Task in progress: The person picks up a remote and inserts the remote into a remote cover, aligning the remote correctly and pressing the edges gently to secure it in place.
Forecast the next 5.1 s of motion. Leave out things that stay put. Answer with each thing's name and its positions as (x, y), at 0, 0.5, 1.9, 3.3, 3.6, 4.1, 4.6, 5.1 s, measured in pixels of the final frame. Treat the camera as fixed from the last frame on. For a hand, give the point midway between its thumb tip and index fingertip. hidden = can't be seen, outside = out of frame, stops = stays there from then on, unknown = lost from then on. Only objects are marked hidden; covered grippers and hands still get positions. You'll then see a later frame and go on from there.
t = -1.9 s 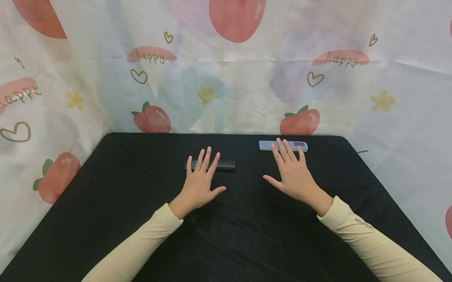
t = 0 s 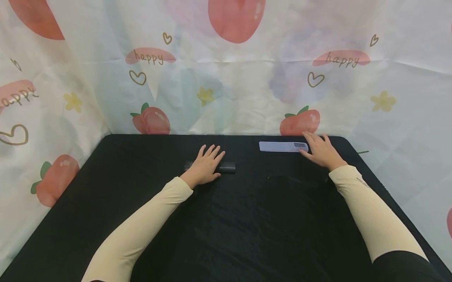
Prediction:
black remote control: (212, 167) (210, 167) (209, 174) (208, 179) (212, 178) (212, 176) (213, 173) (216, 174)
translucent bluish remote cover: (283, 146) (283, 146) (283, 152) (279, 161) (279, 160) (279, 161) (276, 164) (275, 165)
left hand: (231, 163) (232, 165) (230, 176) (220, 179) (223, 179) (226, 174) (229, 180) (223, 180)
right hand: (309, 142) (306, 145) (306, 160) (297, 177) (297, 177) (295, 177) (290, 181) (291, 177)

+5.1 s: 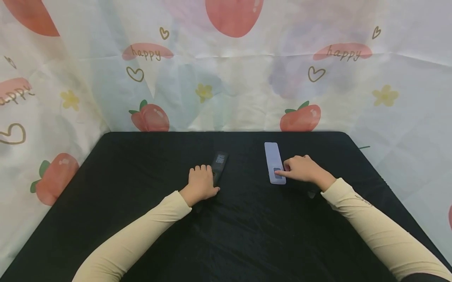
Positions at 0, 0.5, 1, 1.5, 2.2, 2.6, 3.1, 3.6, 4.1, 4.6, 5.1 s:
black remote control: (215, 172) (212, 171) (207, 168) (204, 165) (205, 159) (215, 155) (233, 156) (236, 162) (237, 166) stops
translucent bluish remote cover: (275, 162) (275, 162) (273, 165) (274, 169) stops
left hand: (223, 177) (215, 179) (206, 173) (202, 170) (203, 159) (211, 155) (228, 155) (232, 161) (233, 166) stops
right hand: (291, 174) (284, 157) (281, 163) (283, 169) (284, 171) (285, 171) (285, 171) (285, 171) (285, 172) (273, 166) (272, 162)

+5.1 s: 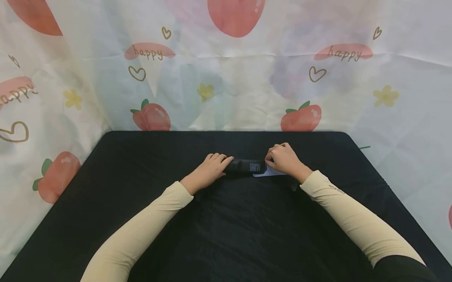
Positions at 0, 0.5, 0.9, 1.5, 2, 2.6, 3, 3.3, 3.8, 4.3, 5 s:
translucent bluish remote cover: (278, 169) (278, 168) (279, 166) (279, 166) (282, 170) (283, 173) (280, 170) (279, 170) (280, 170) (280, 170) (285, 163)
right hand: (273, 161) (272, 160) (272, 162) (276, 171) (274, 172) (276, 163) (271, 163) (271, 164) (274, 174) (274, 170) (275, 163)

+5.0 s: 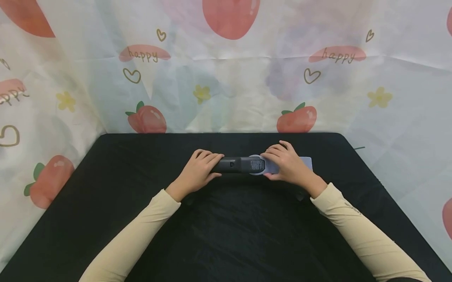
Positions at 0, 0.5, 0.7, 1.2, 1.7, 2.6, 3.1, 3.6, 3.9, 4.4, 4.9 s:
black remote control: (232, 164) (229, 163) (227, 164) (225, 157) (228, 163) (228, 167) (230, 170) (227, 167) (226, 166) (230, 171) (230, 172)
translucent bluish remote cover: (281, 164) (279, 163) (277, 164) (275, 159) (278, 164) (272, 168) (272, 171) (271, 163) (270, 161) (274, 166) (278, 165)
left hand: (230, 165) (227, 163) (228, 164) (228, 157) (228, 163) (234, 167) (236, 169) (234, 166) (234, 166) (238, 170) (240, 171)
right hand: (271, 165) (267, 163) (265, 164) (263, 159) (264, 163) (262, 160) (257, 162) (258, 158) (262, 173) (260, 180) (258, 181)

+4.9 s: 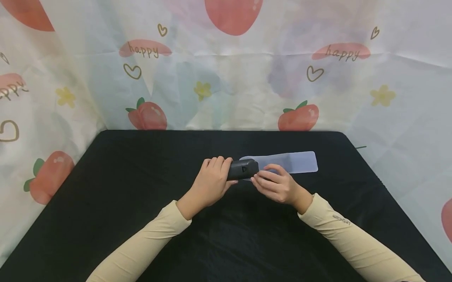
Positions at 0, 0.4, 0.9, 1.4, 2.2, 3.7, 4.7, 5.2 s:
translucent bluish remote cover: (280, 164) (274, 168) (276, 174) (276, 170) (274, 160) (263, 164) (263, 175) (265, 171)
right hand: (260, 180) (263, 160) (259, 162) (257, 160) (263, 174) (262, 161) (269, 174) (269, 168)

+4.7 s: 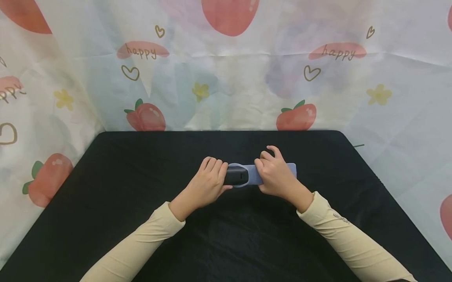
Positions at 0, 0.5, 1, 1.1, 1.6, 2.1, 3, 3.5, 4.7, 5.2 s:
translucent bluish remote cover: (261, 175) (263, 170) (265, 170) (265, 171) (265, 173) (265, 165) (266, 166) (259, 165) (264, 168) (262, 174)
right hand: (267, 173) (268, 167) (254, 166) (254, 165) (249, 166) (251, 174) (248, 186) (247, 177) (266, 162) (250, 171)

